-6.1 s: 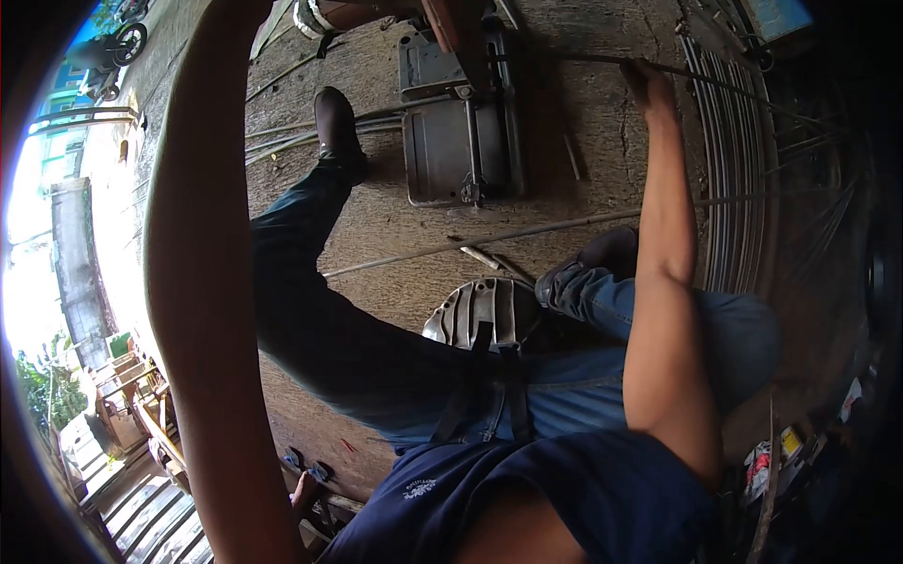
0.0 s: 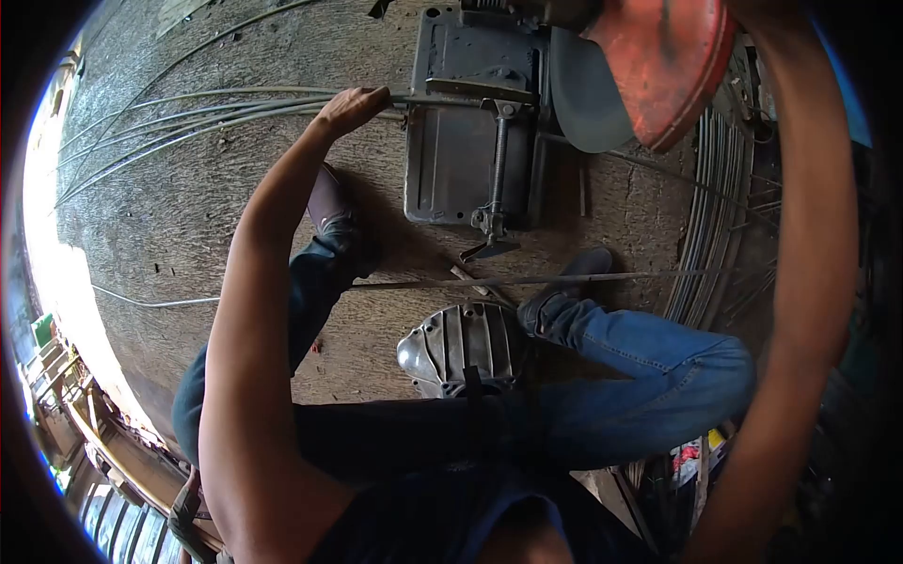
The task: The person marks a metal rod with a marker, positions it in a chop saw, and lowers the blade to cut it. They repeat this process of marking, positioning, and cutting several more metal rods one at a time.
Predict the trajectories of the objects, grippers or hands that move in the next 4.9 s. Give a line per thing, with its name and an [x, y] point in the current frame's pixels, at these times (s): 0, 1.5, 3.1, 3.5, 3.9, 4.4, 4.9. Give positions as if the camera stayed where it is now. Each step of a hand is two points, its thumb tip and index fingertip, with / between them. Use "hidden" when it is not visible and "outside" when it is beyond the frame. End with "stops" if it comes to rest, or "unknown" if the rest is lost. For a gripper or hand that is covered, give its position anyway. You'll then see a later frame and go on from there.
chop saw with red blade guard: [621, 70] [632, 84] [516, 58] stops
thin metal rod: [247, 117] [221, 138] [212, 151] stops
left hand: [387, 104]/[381, 99] [278, 132]/[276, 102] [380, 269]/[356, 205] [345, 291]/[313, 209] unknown

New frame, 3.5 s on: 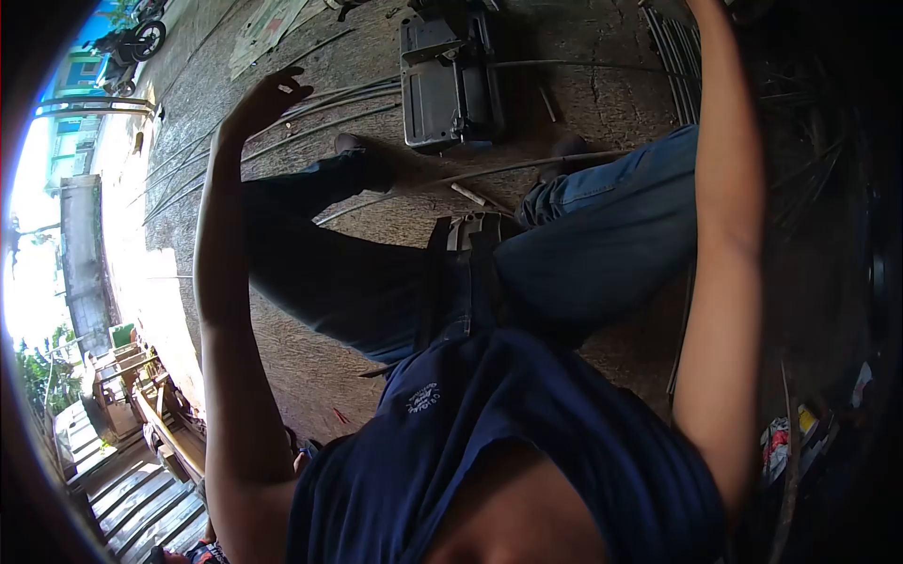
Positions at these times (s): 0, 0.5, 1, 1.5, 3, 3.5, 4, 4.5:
thin metal rod: [621, 66] [621, 66] [621, 66] [621, 66] [607, 20] [620, 30] stops
long metal rod with bent end: [466, 175] [466, 175] [466, 175] [466, 175] [503, 146] [512, 141] [507, 141] [493, 106]

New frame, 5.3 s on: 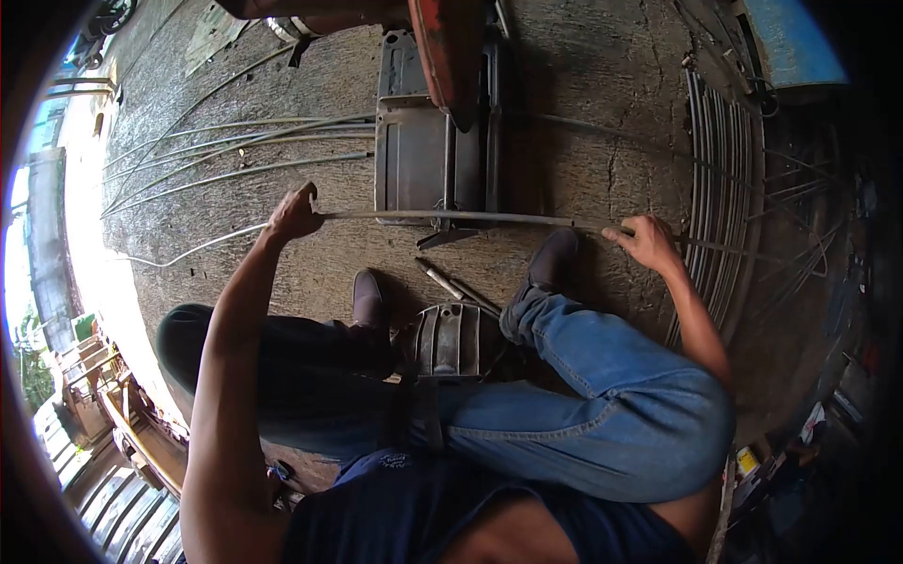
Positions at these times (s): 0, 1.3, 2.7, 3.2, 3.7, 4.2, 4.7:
thin metal rod: [663, 148] [674, 153] [660, 58] [650, 55] [668, 59] stops
long metal rod with bent end: [473, 216] [497, 262] [504, 171] [505, 165] [513, 140] [473, 132] [457, 182]
left hand: [322, 217]/[313, 198] [344, 279]/[340, 265] [347, 187]/[342, 178] [341, 180]/[333, 170] [344, 166]/[334, 149] [329, 179]/[314, 155] [210, 105]/[206, 84]
right hand: [604, 233]/[626, 230] [594, 150]/[599, 133] [594, 43]/[610, 44] [582, 38]/[594, 37] [601, 84]/[610, 77] [619, 156]/[633, 135] [789, 89]/[769, 74]

